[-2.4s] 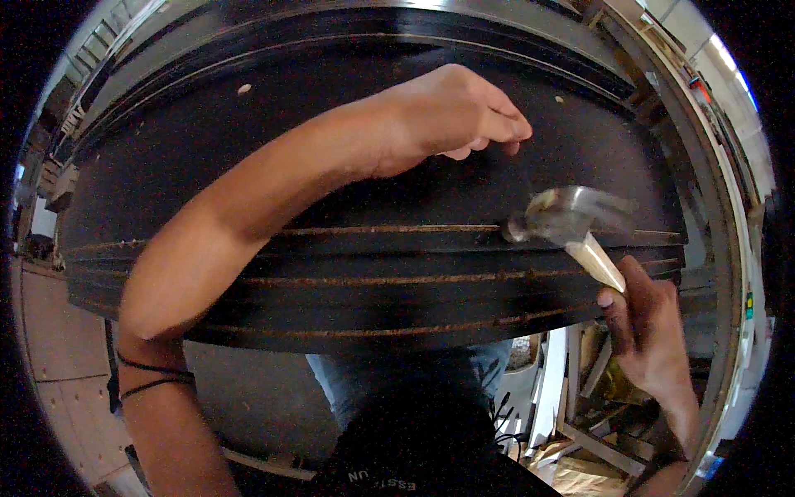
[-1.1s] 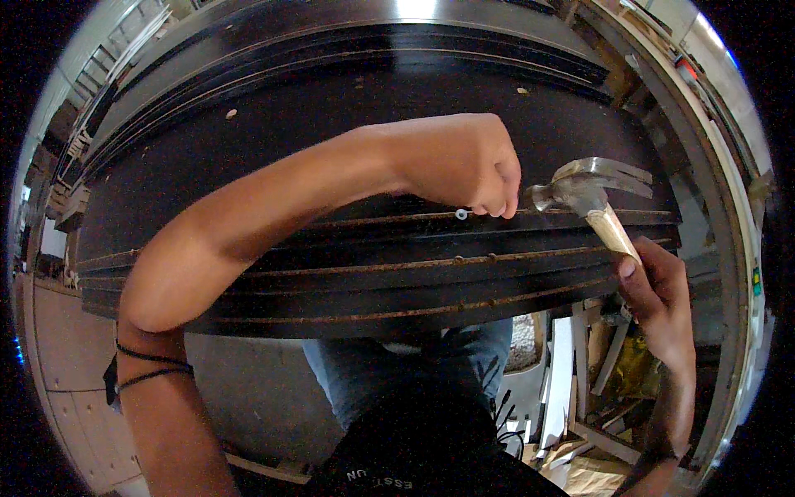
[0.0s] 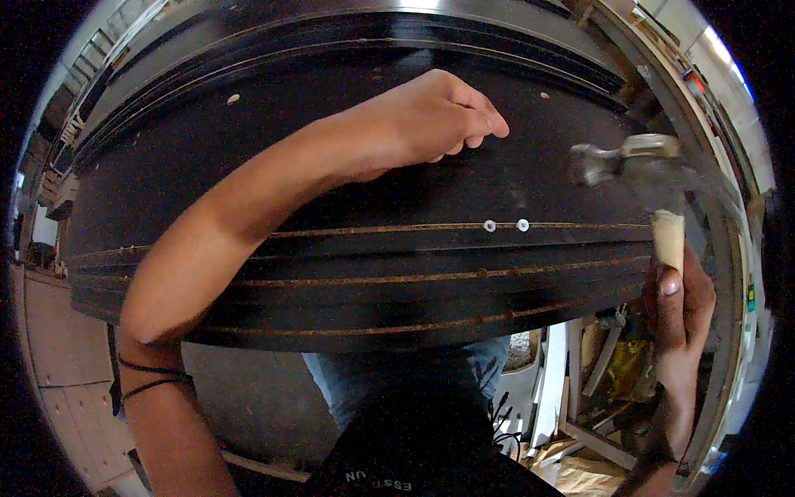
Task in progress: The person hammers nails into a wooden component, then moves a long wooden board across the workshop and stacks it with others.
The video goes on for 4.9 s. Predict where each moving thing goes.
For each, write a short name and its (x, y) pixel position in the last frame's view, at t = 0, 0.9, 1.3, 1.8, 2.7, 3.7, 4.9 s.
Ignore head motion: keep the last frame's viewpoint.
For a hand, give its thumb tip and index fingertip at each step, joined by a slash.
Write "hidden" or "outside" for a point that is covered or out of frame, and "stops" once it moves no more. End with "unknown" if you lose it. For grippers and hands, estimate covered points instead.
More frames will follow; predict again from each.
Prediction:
claw hammer with wooden handle: (663, 205) (589, 244) (591, 227) (604, 266) (471, 149) (559, 255) (631, 239)
handful of white-capped nails: hidden hidden hidden hidden (315, 280) hidden (411, 208)
white-capped nail: hidden hidden hidden (456, 235) (378, 285) (488, 267) hidden
left hand: (493, 129)/(498, 142) (506, 133)/(504, 146) (497, 142)/(502, 147) (460, 236)/(468, 239) (377, 288)/(391, 284) (476, 257)/(468, 260) (451, 190)/(462, 179)
right hand: (647, 275)/(644, 249) (613, 281)/(620, 291) (613, 269)/(624, 288) (620, 306)/(624, 319) (498, 222)/(533, 203) (579, 304)/(600, 304) (616, 270)/(631, 254)

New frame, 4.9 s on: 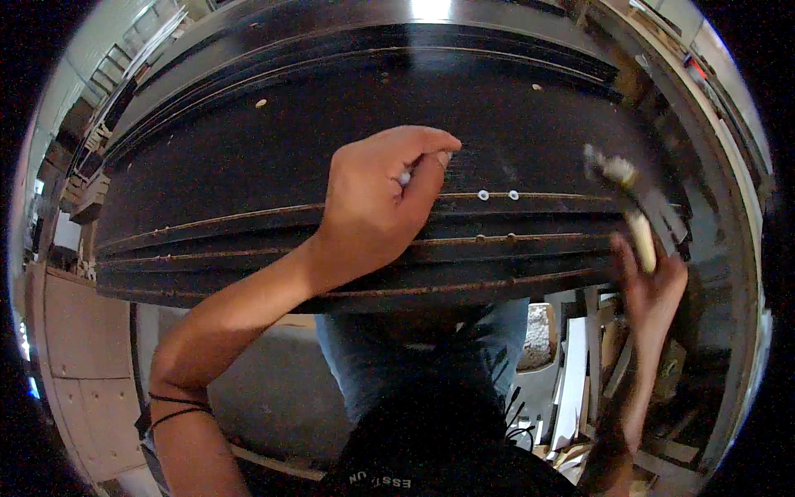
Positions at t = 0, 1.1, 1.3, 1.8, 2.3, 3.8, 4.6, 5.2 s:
claw hammer with wooden handle: (631, 209) (580, 217) (581, 215) (591, 201) (617, 241) (597, 229) (551, 218) (610, 229)
handful of white-capped nails: (405, 178) (360, 168) (374, 194) (382, 177) hidden hidden hidden hidden
white-capped nail: hidden (407, 139) (419, 162) (430, 169) hidden (472, 242) stops
white-capped nail: hidden hidden hidden hidden hidden hidden (446, 209) (505, 230)
left hand: (439, 160)/(448, 151) (399, 141)/(408, 130) (402, 161)/(416, 151) (425, 171)/(436, 166) (470, 229)/(474, 230) (433, 234)/(452, 236) (454, 211)/(461, 208) (503, 231)/(504, 238)
right hand: (618, 241)/(633, 225) (591, 227)/(605, 194) (592, 228)/(606, 194) (595, 216)/(613, 194) (614, 282)/(626, 258) (592, 273)/(608, 272) (589, 255)/(609, 265) (630, 266)/(633, 270)

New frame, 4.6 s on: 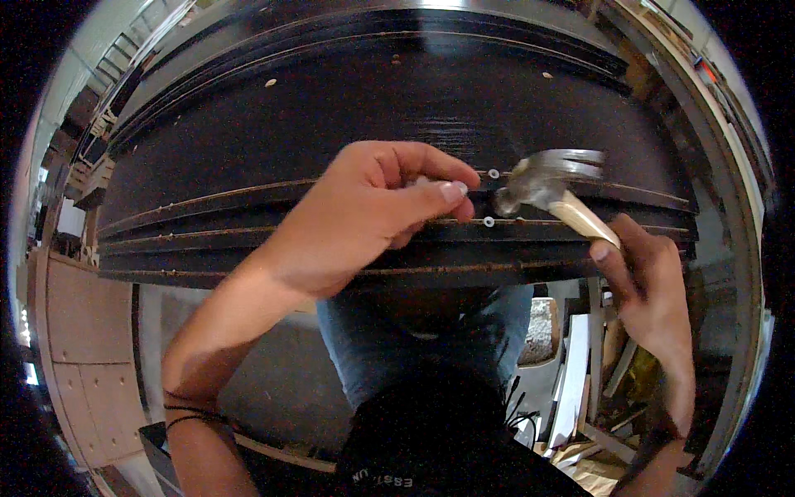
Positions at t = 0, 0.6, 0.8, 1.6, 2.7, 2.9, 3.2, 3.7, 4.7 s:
claw hammer with wooden handle: (565, 205) (623, 222) (615, 228) (663, 191) (600, 266) (600, 267) (594, 262) (563, 254) (622, 265)
white-capped nail: (461, 189) (519, 216) (532, 223) (515, 215) stops
left hand: (471, 189)/(477, 188) (517, 216)/(518, 223) (516, 213)/(517, 220) (464, 241)/(483, 240) (483, 257)/(489, 260) (487, 254)/(490, 255) (494, 248)/(497, 247) (424, 241)/(435, 246) (524, 263)/(516, 263)
right hand: (603, 245)/(621, 256) (641, 259)/(643, 265) (634, 260)/(638, 279) (639, 256)/(642, 236) (612, 298)/(622, 301) (612, 299)/(621, 299) (611, 296)/(621, 296) (585, 299)/(604, 292) (635, 298)/(638, 312)

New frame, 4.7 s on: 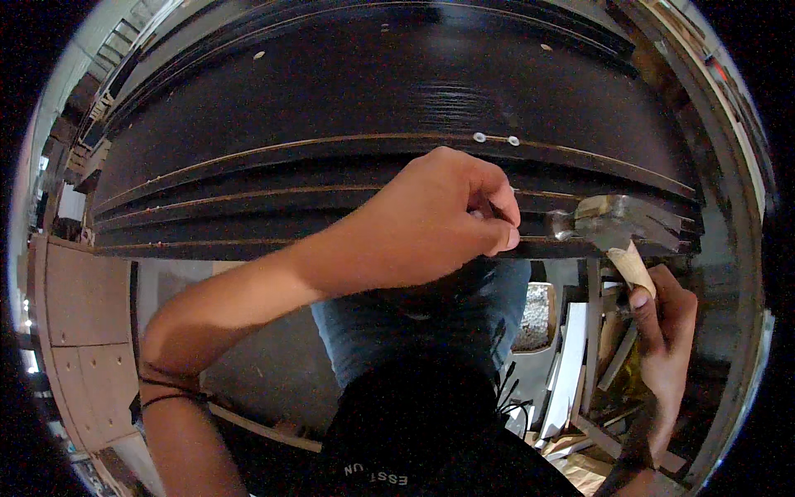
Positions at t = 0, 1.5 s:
claw hammer with wooden handle: (621, 248) (682, 233)
right hand: (634, 284)/(637, 301) (689, 292)/(676, 280)

